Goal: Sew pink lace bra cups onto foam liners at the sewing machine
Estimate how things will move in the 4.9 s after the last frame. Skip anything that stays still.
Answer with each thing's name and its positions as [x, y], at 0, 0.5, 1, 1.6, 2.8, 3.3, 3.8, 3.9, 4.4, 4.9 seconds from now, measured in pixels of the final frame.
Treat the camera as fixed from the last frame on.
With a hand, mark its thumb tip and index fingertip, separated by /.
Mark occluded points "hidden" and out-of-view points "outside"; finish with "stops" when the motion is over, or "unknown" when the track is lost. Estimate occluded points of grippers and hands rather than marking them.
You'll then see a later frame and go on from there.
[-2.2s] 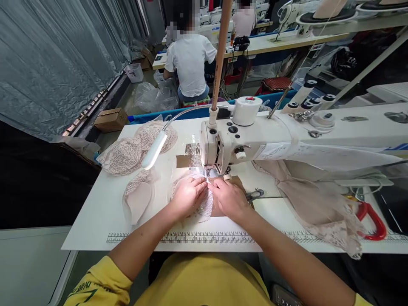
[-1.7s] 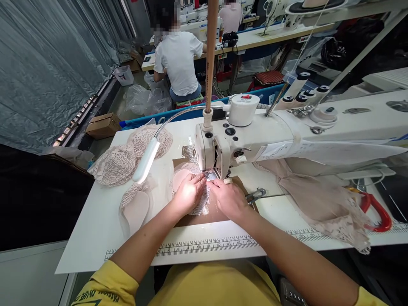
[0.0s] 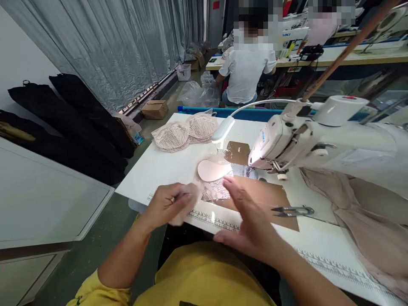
pink lace bra cup with foam liner: [214, 177] [214, 177] [177, 173] stops
pink lace bra cup with foam liner: [185, 203] [234, 232] outside [232, 224] [226, 223] [230, 215] [234, 218] [228, 218] [229, 215] [233, 214]
left hand: [189, 195]/[183, 201] [245, 196]/[236, 200] [197, 198]/[196, 178] [223, 243]/[237, 225] [216, 232]/[212, 223] [215, 225]/[215, 215] [222, 220]/[224, 191] [230, 221]/[230, 201] [236, 211]/[233, 207] [239, 200]/[233, 206]
right hand: [217, 229]/[225, 182] [249, 220]/[237, 217] [288, 232]/[284, 223] [241, 224]/[240, 229] [241, 227]/[242, 209] [245, 214]/[250, 224] [237, 214]/[239, 216] [233, 213]/[233, 213] [239, 201]/[244, 209] [241, 199]/[246, 208]

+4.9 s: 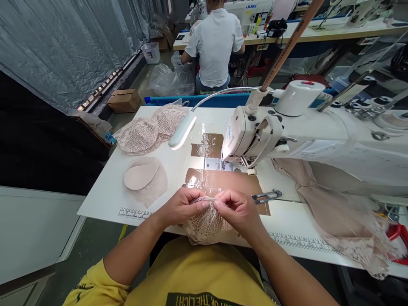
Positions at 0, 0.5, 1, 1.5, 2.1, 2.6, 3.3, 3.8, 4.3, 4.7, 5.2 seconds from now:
pink lace bra cup with foam liner: [206, 220] [167, 166] [203, 176] [204, 167] [204, 163] [203, 164] [206, 202] [205, 197] [212, 200] [207, 193] [200, 182]
left hand: [211, 204]/[206, 210] [181, 161]/[176, 170] [224, 188]/[219, 194] [222, 175]/[225, 173] [220, 172]/[224, 167] [212, 171]/[220, 165] [215, 184]/[208, 181] [198, 163]/[195, 163] [223, 186]/[225, 177] [215, 180]/[224, 170] [217, 186]/[215, 187]
right hand: [214, 202]/[220, 209] [245, 190]/[243, 193] [231, 187]/[223, 188] [231, 181]/[222, 175] [233, 181]/[223, 174] [235, 182]/[222, 174] [229, 188]/[220, 187] [231, 187]/[222, 188] [234, 183]/[225, 180] [233, 181]/[224, 176] [239, 182]/[228, 180]

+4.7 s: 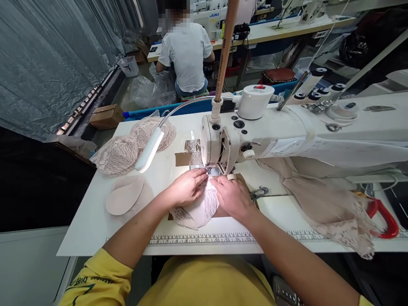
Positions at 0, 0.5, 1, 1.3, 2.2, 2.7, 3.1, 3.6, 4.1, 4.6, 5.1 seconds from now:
pink lace bra cup with foam liner: [196, 203] [188, 193] [186, 194] [187, 194] [186, 193] [187, 192] [185, 179] [183, 173] [183, 170] [190, 184] [192, 193]
left hand: [202, 189]/[210, 176] [204, 195]/[203, 196] [199, 193]/[200, 196] [204, 203]/[209, 202] [205, 198]/[211, 192] [200, 194]/[209, 185] [199, 183]/[208, 174] [201, 183]/[209, 179] [202, 177]/[208, 172] [197, 179]/[197, 179] [204, 187]/[209, 181]
right hand: [220, 186]/[211, 182] [225, 187]/[215, 186] [221, 205]/[213, 205] [227, 212]/[213, 206] [229, 206]/[216, 203] [226, 202]/[216, 201] [221, 191]/[214, 192] [221, 186]/[210, 180] [220, 183]/[209, 177] [220, 182]/[211, 179] [220, 183]/[210, 181]

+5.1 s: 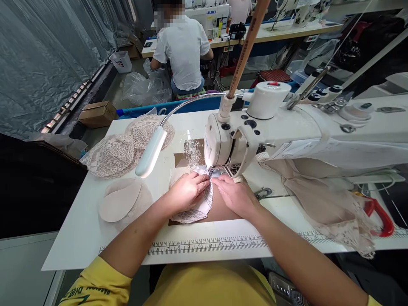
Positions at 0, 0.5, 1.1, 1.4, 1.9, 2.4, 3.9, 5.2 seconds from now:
pink lace bra cup with foam liner: [193, 196] [192, 192] [191, 180] [189, 176] [189, 175] [189, 174] [188, 179] [186, 174]
left hand: [206, 190]/[211, 183] [203, 187]/[210, 180] [205, 187]/[210, 181] [206, 185]/[210, 180] [207, 186]/[210, 178] [205, 191]/[211, 185] [210, 194]/[209, 191] [208, 196]/[211, 192]

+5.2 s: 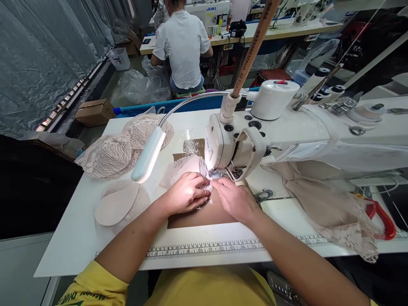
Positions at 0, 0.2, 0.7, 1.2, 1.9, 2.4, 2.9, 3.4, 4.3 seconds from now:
pink lace bra cup with foam liner: [120, 207] [120, 207] [120, 207] [120, 207] [130, 219] [204, 218] [206, 217] [200, 210] [195, 202]
pink lace bra cup with foam liner: [186, 175] [185, 175] [185, 168] [177, 163] [173, 161] stops
left hand: [208, 199]/[212, 194] [207, 196]/[211, 192] [204, 184]/[208, 179] [192, 171]/[195, 166] [122, 210]/[120, 208] [194, 187]/[199, 185] [210, 199]/[212, 193] [208, 195]/[211, 180] [208, 197]/[208, 194]
right hand: [223, 189]/[212, 183] [222, 191]/[212, 190] [221, 188]/[210, 181] [218, 189]/[210, 183] [219, 190]/[211, 185] [216, 201]/[215, 206] [216, 194]/[214, 191] [216, 190]/[212, 181] [225, 190]/[213, 189]

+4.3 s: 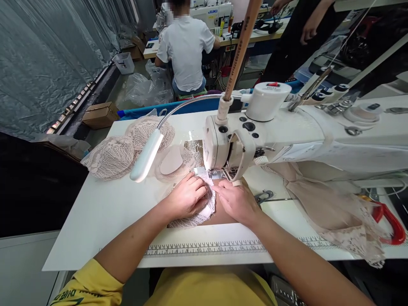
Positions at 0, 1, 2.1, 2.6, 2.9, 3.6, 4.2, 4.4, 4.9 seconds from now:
pink lace bra cup with foam liner: [194, 202] [188, 196] [192, 188] [191, 181] [190, 179] stops
left hand: [207, 197]/[207, 194] [204, 194]/[214, 188] [203, 187]/[211, 181] [203, 187]/[209, 179] [204, 193]/[211, 188] [208, 193]/[212, 185] [209, 195]/[211, 181] [209, 195]/[211, 180] [206, 190]/[213, 183]
right hand: [224, 190]/[213, 189] [222, 187]/[211, 182] [220, 186]/[211, 182] [222, 187]/[210, 181] [220, 189]/[210, 186] [221, 188]/[212, 184] [223, 190]/[214, 187] [221, 196]/[212, 195] [221, 197]/[213, 197]

